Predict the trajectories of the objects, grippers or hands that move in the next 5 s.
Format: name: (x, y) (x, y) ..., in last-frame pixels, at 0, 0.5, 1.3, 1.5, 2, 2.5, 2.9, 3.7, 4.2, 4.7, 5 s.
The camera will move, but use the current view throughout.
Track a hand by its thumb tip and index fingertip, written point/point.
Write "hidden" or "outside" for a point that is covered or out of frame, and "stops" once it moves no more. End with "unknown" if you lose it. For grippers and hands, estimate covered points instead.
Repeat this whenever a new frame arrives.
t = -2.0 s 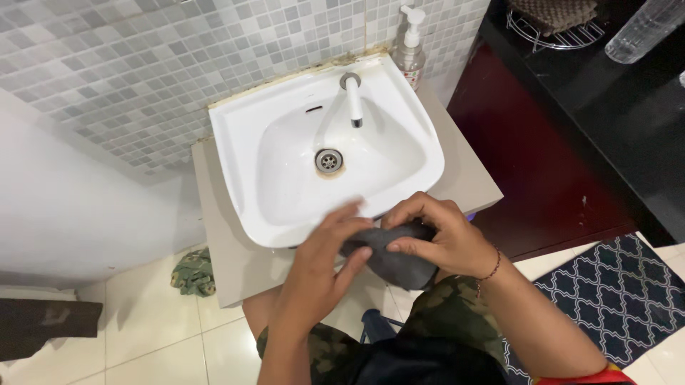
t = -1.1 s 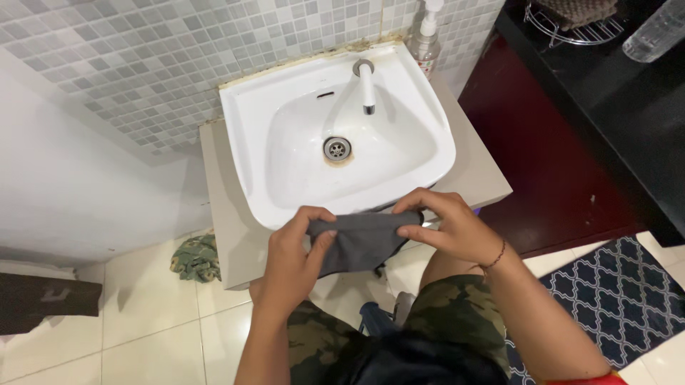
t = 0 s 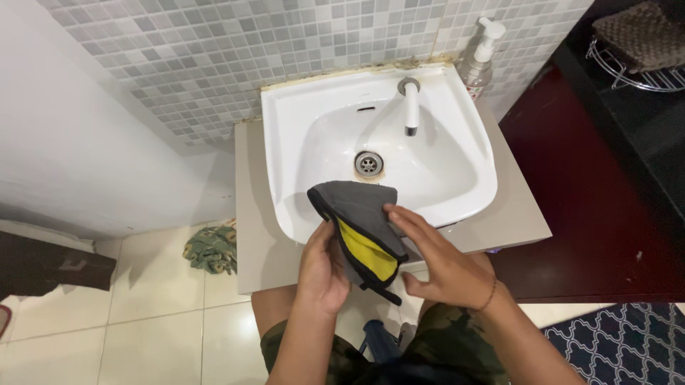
grey and yellow microfiber cloth: (361, 233) (448, 245) (422, 231) (415, 240) (393, 242) (393, 204) (392, 181) (391, 237) (386, 234) (490, 198) (510, 206)
left hand: (329, 220)/(347, 209) (372, 275)/(385, 258) (426, 250)/(395, 228) (378, 238)/(379, 228) (381, 232)/(377, 218) (362, 186)/(341, 202) (356, 132)/(348, 132) (354, 275)/(360, 259) (364, 208)/(351, 191) (416, 204)/(417, 183) (447, 202)/(451, 185)
right hand: (407, 284)/(385, 219) (478, 185)/(477, 189) (427, 214)/(428, 187) (434, 214)/(433, 193) (407, 237)/(398, 211) (423, 160)/(416, 149) (422, 111)/(417, 107) (448, 267)/(429, 263) (406, 207)/(412, 187) (510, 187)/(531, 166) (486, 219)/(496, 203)

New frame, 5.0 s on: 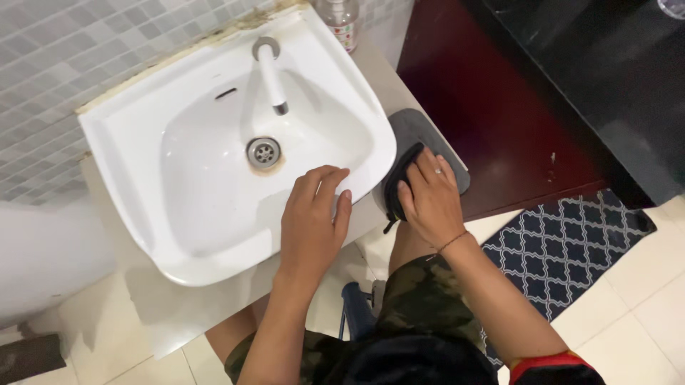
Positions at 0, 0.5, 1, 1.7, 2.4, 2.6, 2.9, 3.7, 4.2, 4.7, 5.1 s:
grey and yellow microfiber cloth: (423, 163) (404, 116) (400, 109) (415, 193) (246, 296) (199, 296) (165, 309) (227, 295) (165, 323) (237, 282) (197, 294)
left hand: (346, 192)/(343, 171) (378, 178)/(361, 148) (368, 177)/(352, 151) (177, 304)/(176, 290) (129, 324)/(127, 297) (106, 350)/(117, 314) (109, 357)/(109, 329) outside/(102, 375) outside/(87, 377) (185, 343)/(173, 325) (189, 346)/(180, 335)
right hand: (402, 184)/(409, 163) (386, 110)/(382, 100) (373, 111)/(374, 97) (406, 213)/(387, 185) (245, 308)/(208, 305) (198, 329)/(155, 308) (138, 340)/(108, 305) (228, 315)/(182, 309) (159, 360)/(113, 335) (235, 304)/(195, 295) (189, 322)/(142, 309)

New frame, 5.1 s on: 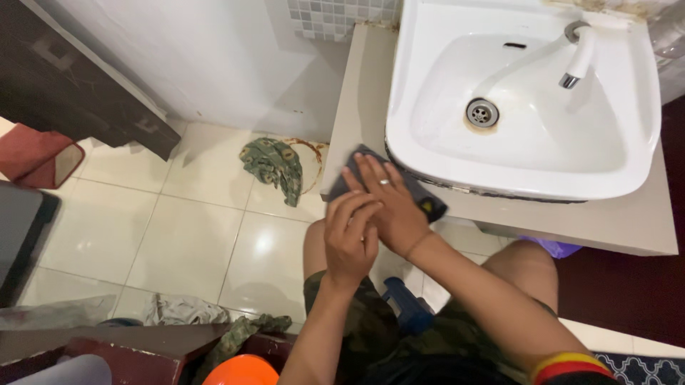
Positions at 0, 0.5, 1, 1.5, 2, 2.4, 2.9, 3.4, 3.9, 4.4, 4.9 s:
grey and yellow microfiber cloth: (385, 187) (366, 180) (353, 140) (347, 129) (355, 127) (358, 131) (357, 139) (350, 137) (353, 126) (367, 56) (358, 100)
left hand: (370, 217)/(378, 204) (391, 189)/(370, 160) (379, 128)/(372, 86) (354, 145)/(367, 116) (338, 115)/(327, 101) (339, 124)/(316, 118) (333, 149)/(326, 148) (314, 148)/(304, 133) (379, 133)/(374, 99) (393, 64)/(388, 31) (385, 111)/(377, 76)
right hand: (359, 203)/(345, 166) (426, 134)/(420, 126) (418, 136)/(424, 123) (418, 133)/(425, 125) (420, 134)/(425, 127) (421, 134)/(427, 128) (422, 134)/(428, 128) (422, 133)/(427, 127) (421, 135)/(425, 127) (418, 139)/(423, 130) (418, 136)/(420, 130)

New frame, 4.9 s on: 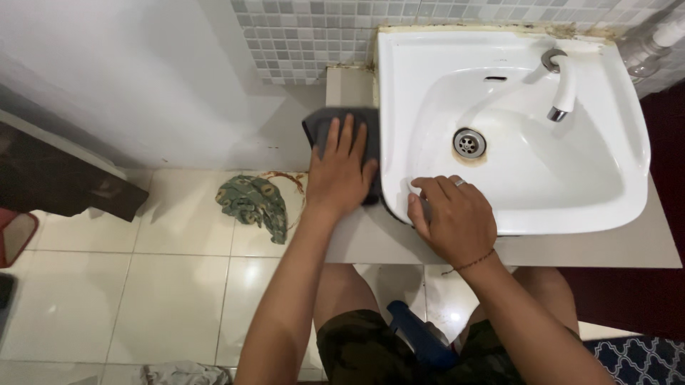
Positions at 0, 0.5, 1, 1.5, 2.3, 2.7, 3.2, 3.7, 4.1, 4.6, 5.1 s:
grey and yellow microfiber cloth: (344, 152) (343, 223) (343, 119) (340, 147) (375, 254) (386, 277) (439, 324) (457, 324) (483, 306) (509, 289) (634, 275)
left hand: (373, 160)/(360, 125) (374, 233)/(363, 192) (370, 125)/(361, 92) (369, 154)/(356, 120) (356, 270)/(350, 239) (352, 271)/(349, 262) (405, 328)/(413, 278) (446, 335)/(438, 321) (436, 303)/(430, 293) (462, 279)/(451, 266) (582, 246)/(578, 247)
right hand: (415, 194)/(417, 187) (411, 195)/(415, 190) (413, 201)/(417, 195) (412, 196)/(418, 193) (399, 275)/(401, 253) (415, 291)/(418, 274) (445, 327)/(448, 307) (472, 333)/(475, 312) (531, 305)/(528, 288) (483, 298)/(496, 270) (612, 264)/(633, 246)

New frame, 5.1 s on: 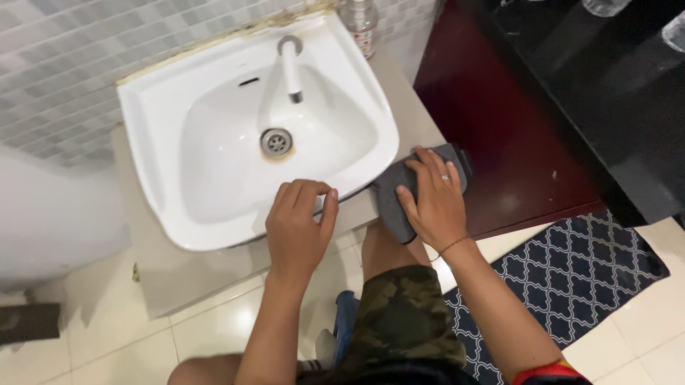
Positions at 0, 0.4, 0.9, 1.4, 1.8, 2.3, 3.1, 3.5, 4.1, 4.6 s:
grey and yellow microfiber cloth: (420, 187) (428, 175) (425, 183) (470, 189) (474, 221) (454, 191) (438, 149) (399, 84) (429, 147) (388, 209)
left hand: (331, 191)/(325, 194) (357, 176)/(341, 160) (354, 178)/(350, 167) (420, 197)/(420, 191) (447, 207)/(432, 193) (402, 171)/(396, 182) (380, 140)/(375, 134) (395, 148)/(379, 136) (379, 165)/(371, 151) (255, 260)/(260, 253)
right hand: (400, 187)/(411, 163) (402, 168)/(405, 146) (389, 218)/(415, 190) (495, 193)/(489, 171) (500, 184)/(505, 154) (471, 153)/(475, 135) (408, 168)/(406, 132) (371, 102)/(361, 81) (413, 168)/(399, 146) (371, 234)/(354, 222)

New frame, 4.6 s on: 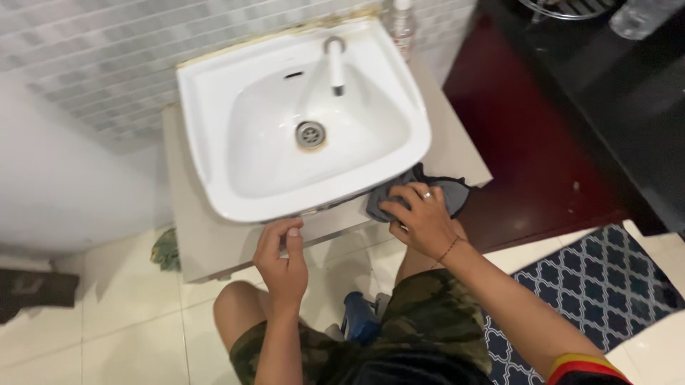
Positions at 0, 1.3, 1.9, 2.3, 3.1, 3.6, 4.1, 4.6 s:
grey and yellow microfiber cloth: (417, 198) (215, 241) (202, 239) (196, 186) (185, 126) (200, 199) (196, 250) (209, 253)
left hand: (294, 228)/(299, 224) (173, 296)/(178, 287) (229, 230)/(195, 210) (215, 183)/(202, 152) (201, 127)/(197, 103) (207, 200)/(199, 170) (208, 254)/(185, 234) (195, 261)/(179, 257)
right hand: (398, 221)/(385, 207) (197, 288)/(168, 283) (275, 169)/(256, 156) (280, 171)/(273, 165) (282, 172)/(279, 168) (283, 174)/(280, 172) (285, 176)/(282, 176) (288, 176)/(284, 176)

